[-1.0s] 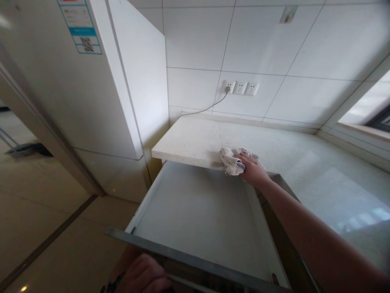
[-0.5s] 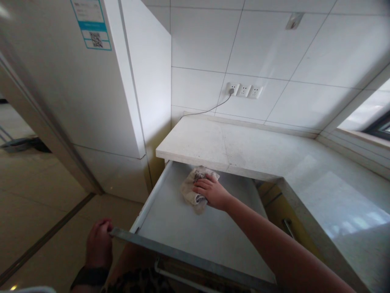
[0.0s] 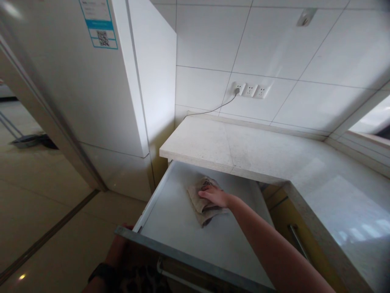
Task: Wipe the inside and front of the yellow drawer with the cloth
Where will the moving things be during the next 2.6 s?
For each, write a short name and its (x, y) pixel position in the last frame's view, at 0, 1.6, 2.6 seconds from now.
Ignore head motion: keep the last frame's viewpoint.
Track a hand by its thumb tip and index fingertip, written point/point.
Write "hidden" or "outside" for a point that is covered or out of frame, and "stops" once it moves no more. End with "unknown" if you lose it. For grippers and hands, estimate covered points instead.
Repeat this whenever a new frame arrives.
beige cleaning cloth: (205, 200) (212, 195) (231, 200)
left hand: (133, 224)/(138, 231) (118, 224)/(124, 220) (133, 157)/(134, 155)
right hand: (200, 197)/(200, 197) (209, 200)/(203, 186) (229, 199)/(226, 188)

